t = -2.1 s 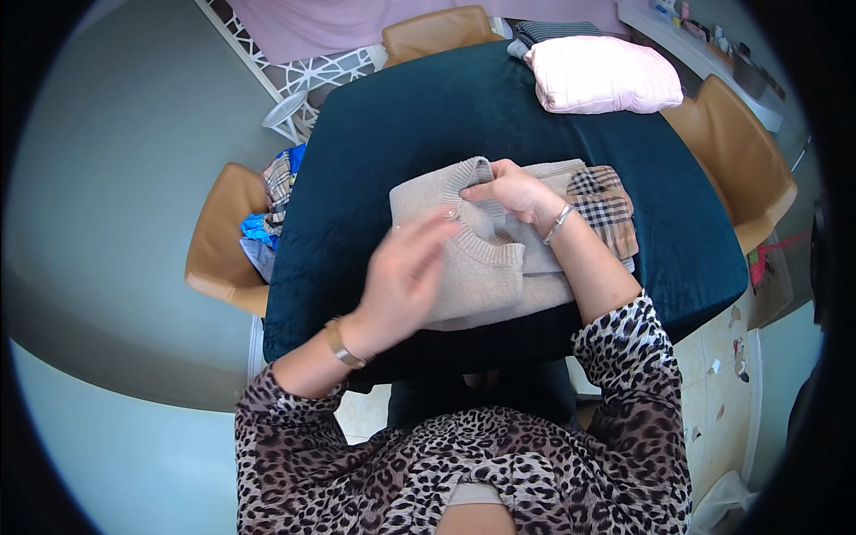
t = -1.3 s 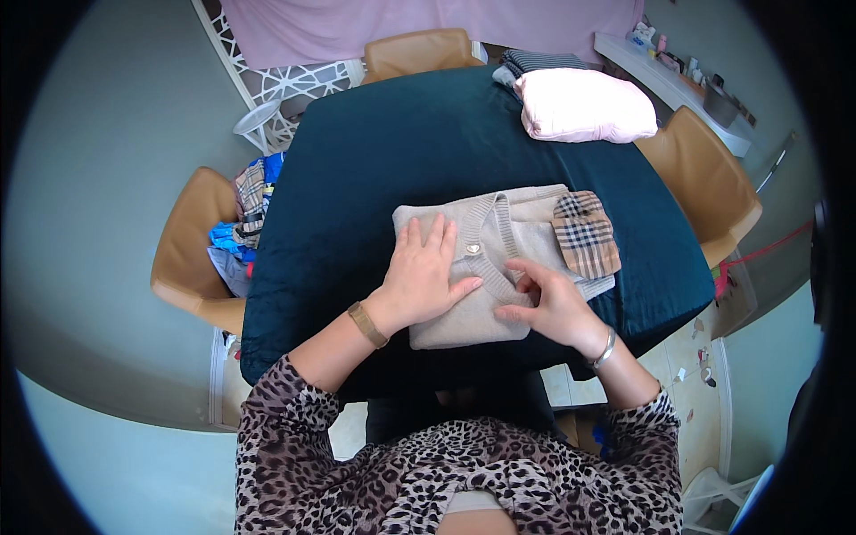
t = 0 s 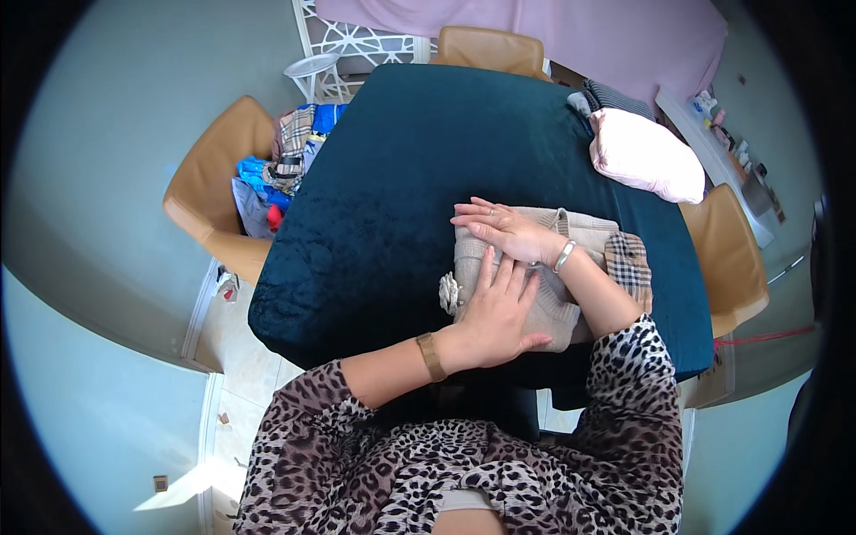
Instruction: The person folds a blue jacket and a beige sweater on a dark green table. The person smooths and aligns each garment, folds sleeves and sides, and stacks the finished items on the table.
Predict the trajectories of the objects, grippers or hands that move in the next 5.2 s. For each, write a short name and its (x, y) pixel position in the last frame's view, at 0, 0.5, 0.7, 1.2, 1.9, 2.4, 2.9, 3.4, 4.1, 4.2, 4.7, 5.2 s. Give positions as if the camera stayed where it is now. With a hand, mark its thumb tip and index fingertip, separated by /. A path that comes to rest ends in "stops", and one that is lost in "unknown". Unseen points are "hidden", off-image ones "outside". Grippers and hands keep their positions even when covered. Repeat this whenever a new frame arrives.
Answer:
left hand: (546, 339)/(533, 272) (526, 331)/(519, 267) (533, 324)/(523, 268) (557, 276)/(524, 262) (561, 211)/(552, 226) (556, 232)/(560, 240) (493, 213)/(487, 210) (505, 211)/(495, 203) (515, 245)/(523, 220) (522, 266)/(528, 231) (531, 263)/(531, 227) (487, 209)/(480, 203)
right hand: (469, 227)/(453, 221) (539, 203)/(534, 190) (623, 236)/(632, 225) (617, 262)/(609, 266) (561, 272)/(565, 235) (552, 291)/(565, 250) (540, 320)/(554, 264) (563, 318)/(566, 276) (482, 315)/(485, 263) (487, 314)/(490, 270) (561, 289)/(584, 260) (537, 301)/(549, 254)

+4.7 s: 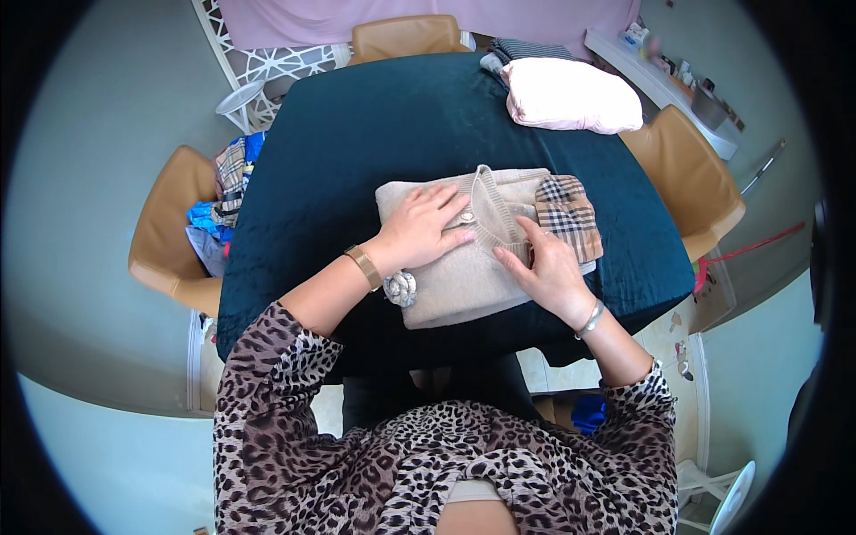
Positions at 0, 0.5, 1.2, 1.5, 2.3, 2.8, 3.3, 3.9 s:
left hand: (469, 232)/(464, 197) (417, 191)/(411, 187) (455, 167)/(447, 161) (488, 259)/(483, 206) (467, 293)/(462, 242) (467, 294)/(470, 246) (494, 224)/(490, 231) (503, 199)/(491, 214)
right hand: (504, 251)/(523, 216) (481, 268)/(487, 219) (531, 265)/(522, 228) (538, 255)/(537, 216) (430, 173)/(416, 173) (506, 197)/(506, 183) (536, 229)/(540, 228) (488, 240)/(486, 235)

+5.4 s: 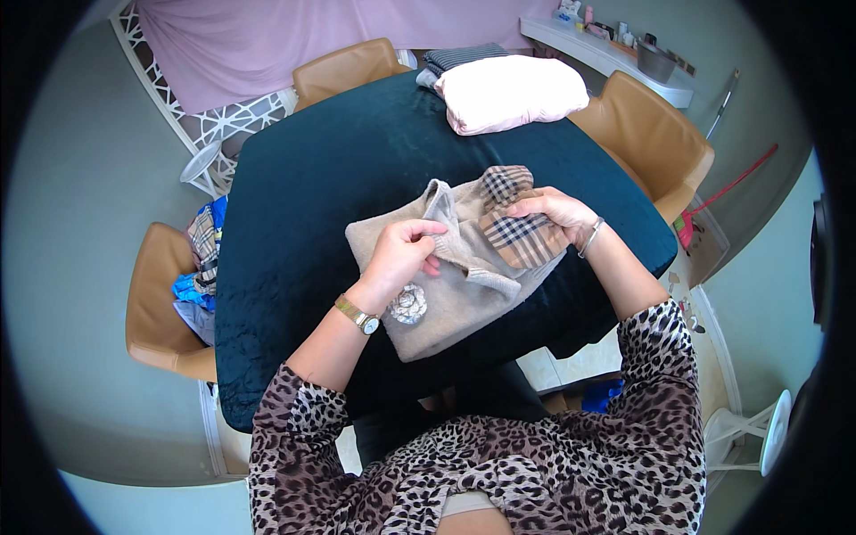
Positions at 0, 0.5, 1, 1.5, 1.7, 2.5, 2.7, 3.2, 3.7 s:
beige knit sweater with plaid trim: (452, 267) (439, 273) (441, 272) (443, 276) (444, 287) (423, 272) (408, 276) (422, 276) (419, 285)
left hand: (433, 240)/(448, 230) (416, 221)/(431, 215) (404, 224)/(402, 223) (403, 199)/(400, 200) (424, 195)/(426, 198) (393, 229)/(389, 196) (401, 218)/(401, 191) (412, 218)/(405, 186) (403, 198)/(414, 191)
right hand: (508, 207)/(498, 207) (435, 254)/(435, 220) (442, 252)/(441, 214) (429, 263)/(442, 235) (429, 276)/(429, 251) (407, 233)/(379, 234) (395, 235)/(365, 242) (442, 191)/(432, 169) (429, 210)/(418, 197)

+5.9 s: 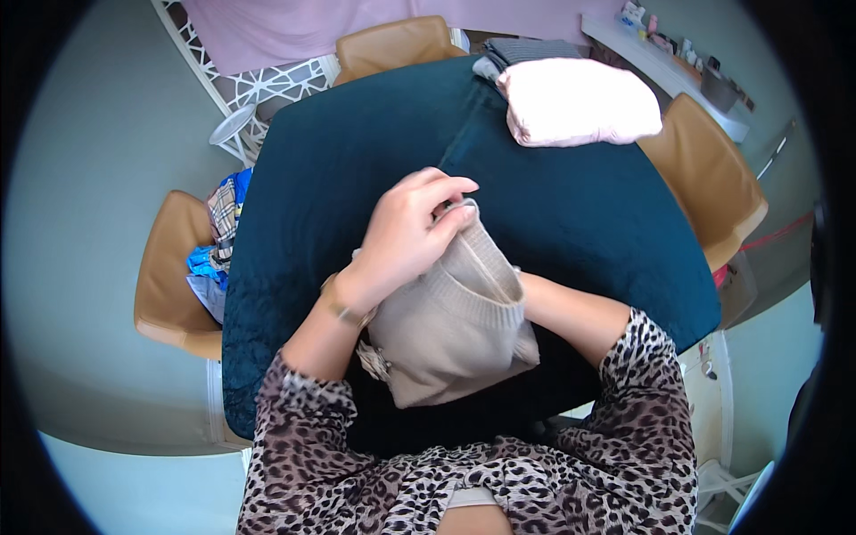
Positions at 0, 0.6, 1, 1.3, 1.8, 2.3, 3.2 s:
beige knit sweater with plaid trim: (448, 314) (441, 298) (426, 302) (434, 296) (436, 300) (443, 296) (429, 294)
left hand: (469, 217)/(469, 208) (467, 332)/(453, 336) (524, 341)/(511, 342) (525, 342)/(528, 315) (517, 355)/(528, 328) (505, 325)/(454, 254) (507, 296)/(509, 272)
right hand: (419, 250)/(407, 237) (460, 252)/(454, 246) (460, 322)/(440, 310) (470, 319)/(445, 290) (458, 259)/(464, 202) (501, 265)/(480, 260) (431, 287)/(411, 265)

